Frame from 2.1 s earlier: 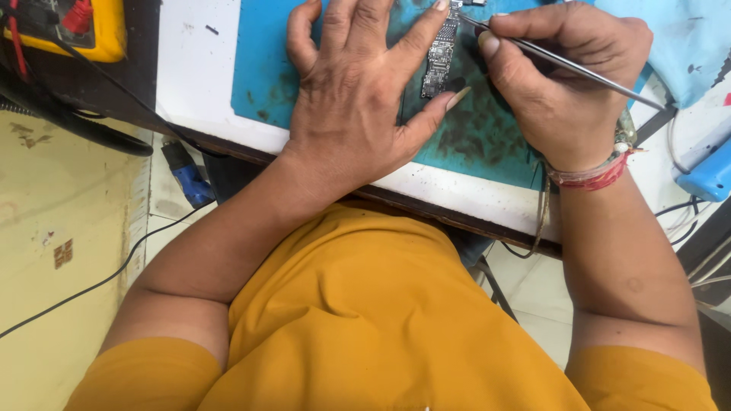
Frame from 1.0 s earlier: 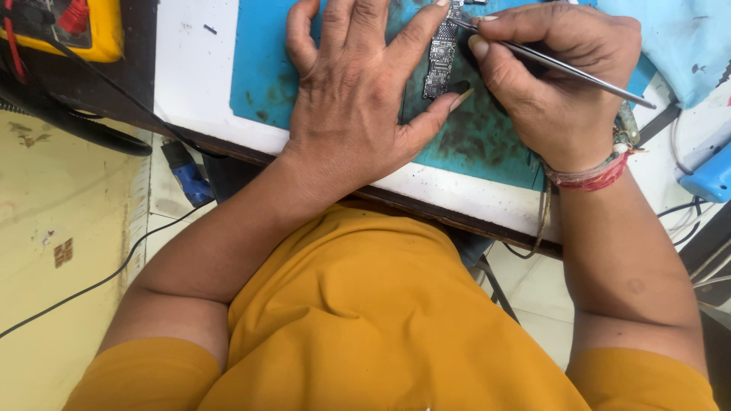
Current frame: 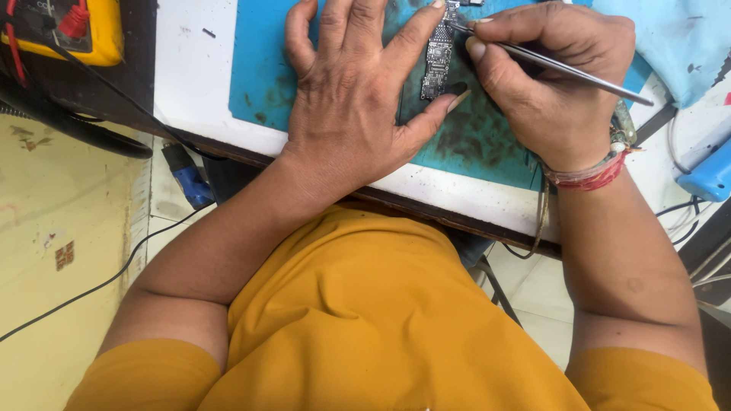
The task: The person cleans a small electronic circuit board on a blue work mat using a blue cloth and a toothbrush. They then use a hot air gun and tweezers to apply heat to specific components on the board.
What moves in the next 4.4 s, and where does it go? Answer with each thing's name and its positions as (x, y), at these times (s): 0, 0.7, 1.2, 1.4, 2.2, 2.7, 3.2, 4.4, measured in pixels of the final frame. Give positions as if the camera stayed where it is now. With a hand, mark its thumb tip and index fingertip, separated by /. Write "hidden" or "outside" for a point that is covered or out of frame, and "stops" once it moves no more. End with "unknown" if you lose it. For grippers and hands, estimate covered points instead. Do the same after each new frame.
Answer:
metal tweezers: (551, 64) (566, 67) (569, 67) (566, 69) (586, 44) (598, 27) (512, 123) (718, 65)
black and yellow hot air gun: hidden hidden hidden hidden hidden outside (333, 73) hidden
small circuit board: (440, 50) (439, 50) (439, 50) (439, 49) (464, 52) stops
left hand: (449, 99)/(432, 3) (448, 101)/(433, 4) (449, 99)/(432, 3) (447, 99)/(434, 4) (252, 89)/(178, 33) outside (312, 132)/(270, 95) unknown
right hand: (489, 48)/(485, 39) (493, 48)/(493, 45) (492, 54)/(493, 54) (490, 55)/(491, 55) (509, 27)/(514, 21) outside/(528, 12) (457, 110)/(481, 118) (675, 17)/outside

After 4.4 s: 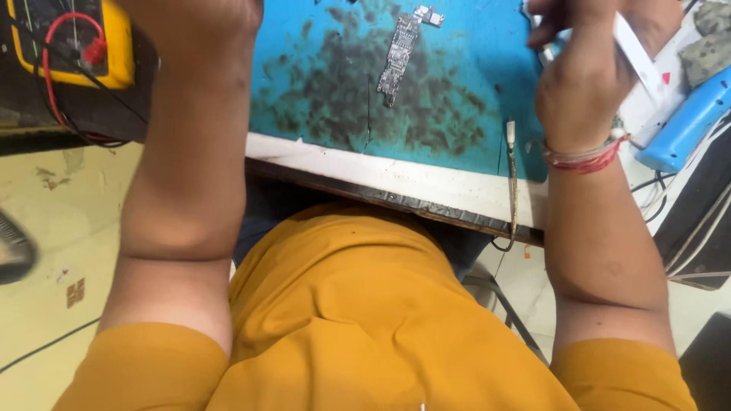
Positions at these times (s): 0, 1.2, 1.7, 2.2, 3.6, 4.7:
metal tweezers: (626, 40) (525, 81) stops
right hand: (581, 5)/outside (467, 71)/(482, 62) stops

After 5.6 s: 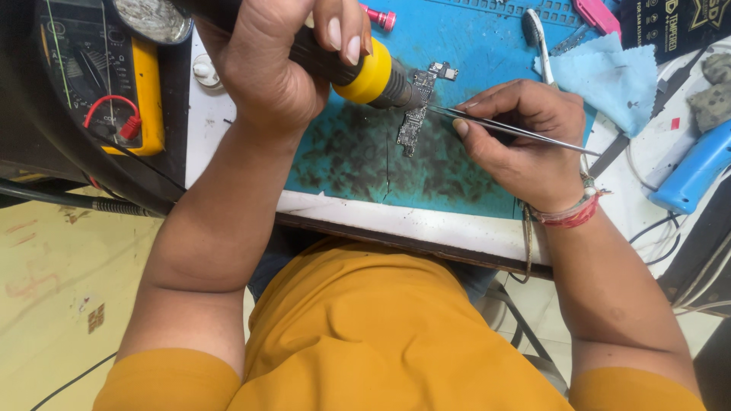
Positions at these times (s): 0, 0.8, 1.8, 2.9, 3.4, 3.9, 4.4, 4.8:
left hand: outside/(318, 29) outside/(316, 25) outside/(311, 15) outside/(319, 32) (296, 4)/(310, 31) (295, 5)/(312, 34) outside/(311, 33) outside/(306, 27)

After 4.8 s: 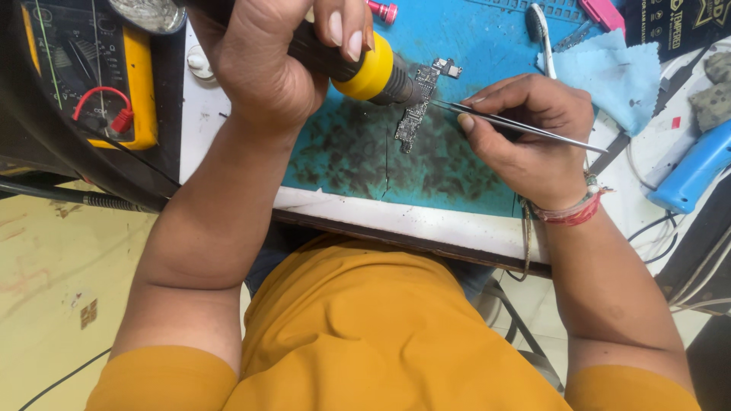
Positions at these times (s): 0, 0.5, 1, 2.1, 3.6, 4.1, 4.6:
left hand: outside/(307, 18) outside/(313, 22) outside/(313, 22) outside/(310, 21) outside/(310, 20) outside/(313, 20) outside

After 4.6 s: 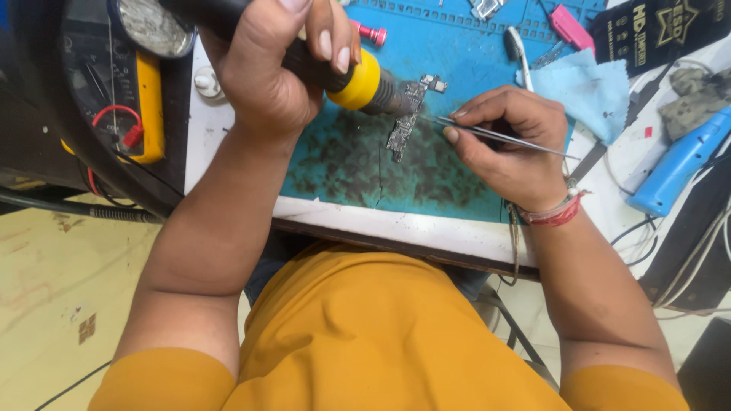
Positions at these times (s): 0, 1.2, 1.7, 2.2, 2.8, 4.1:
left hand: (286, 7)/(300, 28) (295, 25)/(318, 49) (294, 33)/(316, 56) (296, 31)/(316, 60) (298, 30)/(317, 62) (289, 31)/(307, 56)

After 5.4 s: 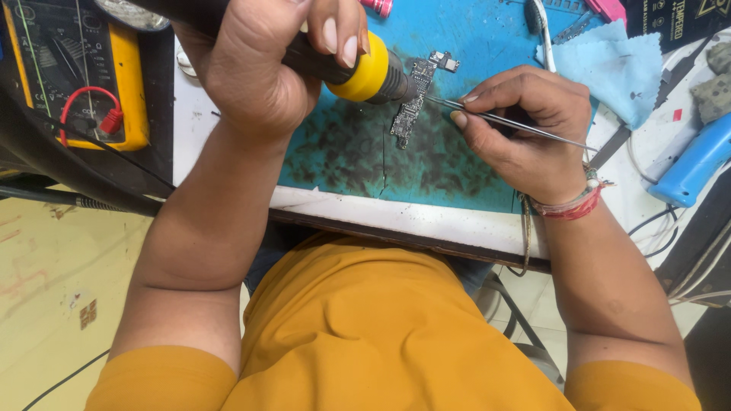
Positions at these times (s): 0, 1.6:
black and yellow hot air gun: (313, 54) (397, 10)
left hand: outside/(313, 42) outside

